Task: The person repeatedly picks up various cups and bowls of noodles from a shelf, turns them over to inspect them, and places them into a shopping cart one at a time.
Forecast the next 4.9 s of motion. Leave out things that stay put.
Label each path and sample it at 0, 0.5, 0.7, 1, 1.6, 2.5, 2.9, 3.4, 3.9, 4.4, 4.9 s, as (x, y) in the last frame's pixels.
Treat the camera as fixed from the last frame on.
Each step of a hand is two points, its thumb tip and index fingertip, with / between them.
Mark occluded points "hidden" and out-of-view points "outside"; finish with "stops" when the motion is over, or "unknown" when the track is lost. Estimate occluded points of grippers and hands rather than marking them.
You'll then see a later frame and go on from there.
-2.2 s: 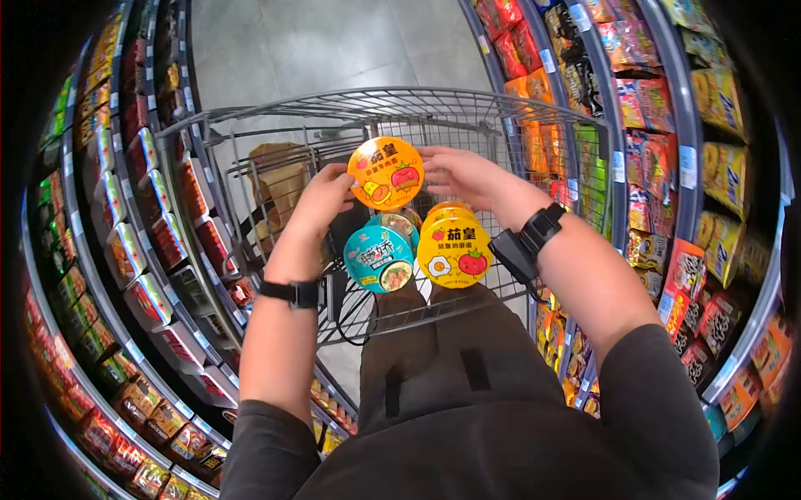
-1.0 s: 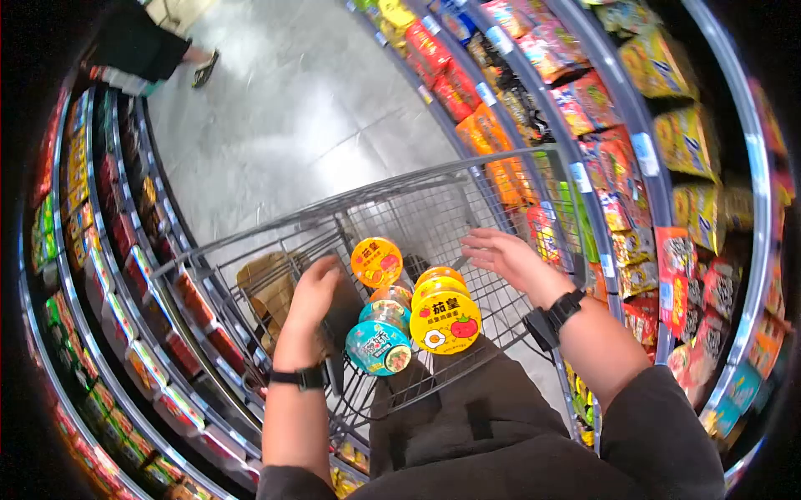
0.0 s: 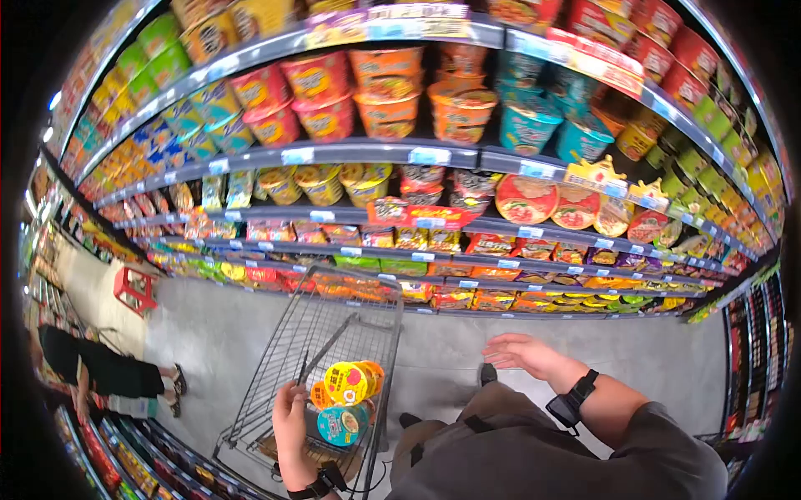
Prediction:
teal noodle cup: (584, 137) (584, 137) (584, 137) (584, 137) (585, 137) (595, 217) (535, 286) (345, 446) (274, 447) (297, 402) (310, 399)
left hand: (297, 396)/(294, 382) (477, 284)/(470, 267) (517, 254)/(508, 238) (558, 226)/(550, 206) (585, 153)/(563, 125) (585, 240)/(571, 204) (516, 322)/(508, 291) (330, 483)/(324, 463) (269, 468)/(261, 457) (289, 415)/(294, 415) (303, 412)/(304, 413)
right hand: (501, 346)/(488, 343) (622, 304)/(609, 299) (642, 287)/(629, 280) (649, 255)/(636, 248) (626, 152)/(617, 134) (638, 234)/(613, 216) (594, 284)/(559, 271) (398, 431)/(374, 414) (287, 436)/(284, 424) (289, 386)/(296, 388) (305, 386)/(312, 389)

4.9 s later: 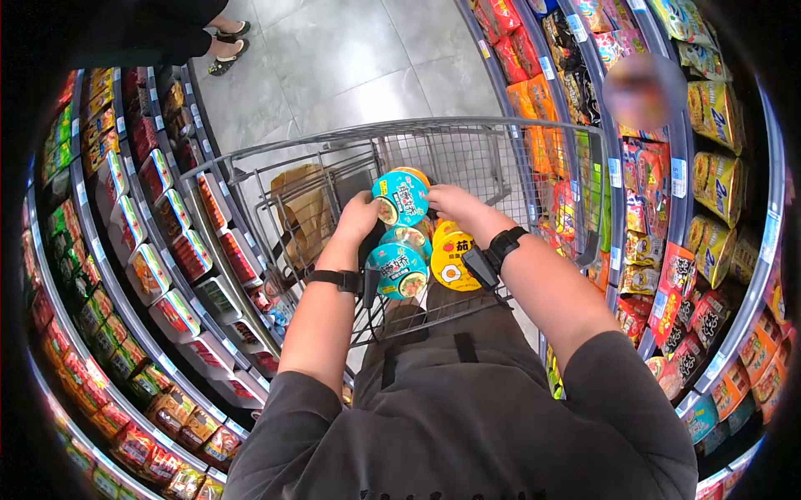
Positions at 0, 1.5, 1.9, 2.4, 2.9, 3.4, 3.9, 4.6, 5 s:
teal noodle cup: (701, 419) (701, 419) (701, 419) (701, 419) (701, 419) (697, 442) (619, 448) (511, 437) (389, 397)
left hand: (376, 201)/(371, 192) (432, 415)/(446, 393) (596, 428)/(608, 416) (634, 433)/(648, 423) (694, 432)/(715, 422) (684, 457)/(708, 453) (599, 473)/(625, 461) (474, 468)/(488, 448) (347, 405)/(348, 376)
right hand: (421, 195)/(418, 194) (564, 430)/(565, 417) (580, 452)/(582, 442) (601, 459)/(605, 448) (665, 463)/(684, 449) (670, 471)/(688, 452) (612, 472)/(625, 448) (531, 467)/(540, 437) (428, 455)/(426, 414)

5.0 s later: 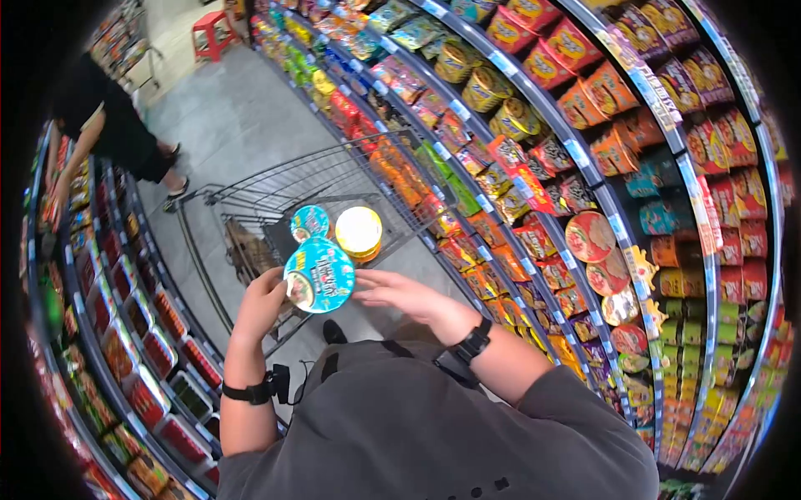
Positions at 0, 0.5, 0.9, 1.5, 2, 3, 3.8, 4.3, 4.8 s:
teal noodle cup: (319, 276) (298, 211) (300, 208) (307, 217) stops
orange spicy noodle bowl: (615, 150) (615, 150) (615, 150) (615, 150) (615, 150) (615, 150) (615, 150) (615, 150) (631, 160)
left hand: (286, 284)/(286, 272) (272, 222)/(270, 213) (281, 214)/(281, 216) (284, 228)/(278, 227) (272, 232)/(271, 225) (473, 226)/(472, 212) (528, 222)/(528, 207) (603, 161)/(607, 144) (615, 167)/(624, 137)
right hand: (362, 292)/(350, 272) (334, 206)/(327, 202) (321, 195)/(317, 195) (361, 179)/(355, 182) (459, 256)/(448, 249) (578, 340)/(569, 331) (599, 317)/(592, 308) (638, 220)/(638, 201) (643, 199)/(642, 181)

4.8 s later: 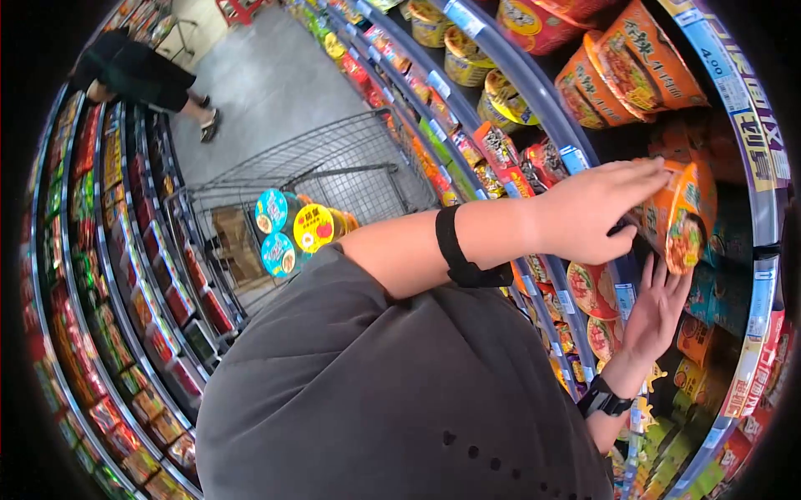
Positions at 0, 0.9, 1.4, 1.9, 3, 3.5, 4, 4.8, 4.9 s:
orange spicy noodle bowl: (673, 215) (496, 338) (326, 309) (321, 266) (334, 194) stops
yellow tomato-egg noodle cup: (315, 229) (315, 229) (315, 229) (315, 229) (315, 229) (315, 229) (315, 228) (291, 250) (281, 270)
left hand: (627, 230)/(663, 172) (444, 377)/(462, 342) (286, 347)/(280, 308) (277, 298)/(282, 259) (323, 185)/(322, 190) (307, 166)/(310, 164) (295, 234)/(297, 224) (257, 265)/(259, 229) (250, 286)/(251, 244)
right hand: (669, 295)/(687, 253) (529, 406)/(536, 349) (368, 375)/(377, 317) (345, 317)/(357, 279) (340, 179)/(341, 180) (351, 188)/(353, 189) (335, 226)/(341, 220) (315, 242)/(315, 246) (307, 256)/(304, 262)

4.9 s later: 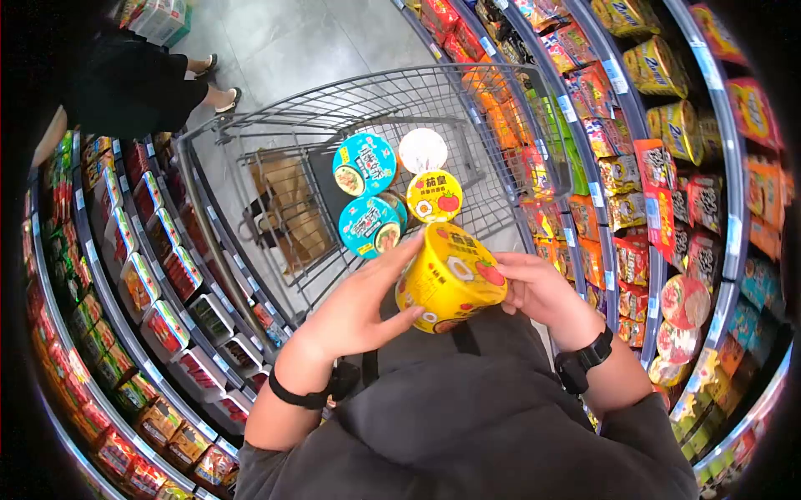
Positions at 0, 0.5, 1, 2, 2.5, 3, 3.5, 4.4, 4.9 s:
yellow tomato-egg noodle cup: (452, 276) (440, 350) (546, 405) (627, 446) (668, 446) (677, 431) (675, 433) (701, 425) (705, 405)
left hand: (414, 310)/(416, 235) (425, 383)/(416, 304) (537, 439)/(565, 376) (617, 465)/(648, 445) (659, 462)/(687, 451) (669, 452)/(698, 437) (665, 455)/(694, 439) (692, 439)/(716, 429) (700, 420)/(721, 406)
right hand: (502, 260)/(478, 262) (501, 371)/(473, 369) (566, 438)/(562, 407) (616, 475)/(626, 452) (647, 470)/(660, 454) (661, 459)/(673, 439) (657, 462)/(668, 441) (681, 458)/(696, 447) (691, 438)/(704, 429)

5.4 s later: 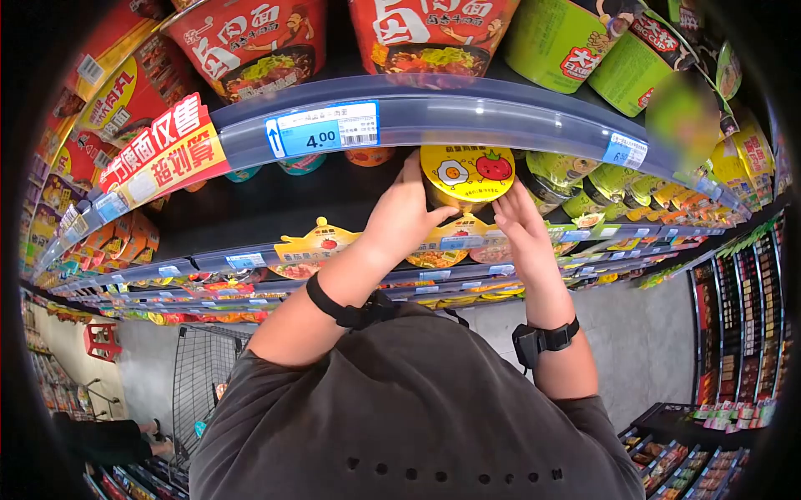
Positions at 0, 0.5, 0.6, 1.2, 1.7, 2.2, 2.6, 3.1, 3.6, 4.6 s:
yellow tomato-egg noodle cup: (235, 412) (235, 412) (235, 412) (235, 412) (235, 412) (235, 412) (235, 412) (235, 411) (215, 411) (241, 413)
left hand: (453, 207)/(425, 149) (440, 246)/(412, 191) (419, 295)/(403, 247) (273, 461)/(265, 445) (207, 496)/(201, 488) (221, 494)/(219, 488) (214, 452)/(216, 447) (233, 414)/(228, 419) (200, 423)/(198, 413) (241, 434)/(205, 382)
right hand: (498, 220)/(508, 172) (522, 241)/(526, 201) (528, 267)/(522, 228) (425, 399)/(413, 388) (245, 447)/(244, 439) (214, 452)/(217, 450) (209, 422)/(214, 417) (225, 410)/(230, 409) (218, 399)/(225, 396) (276, 454)/(272, 416)

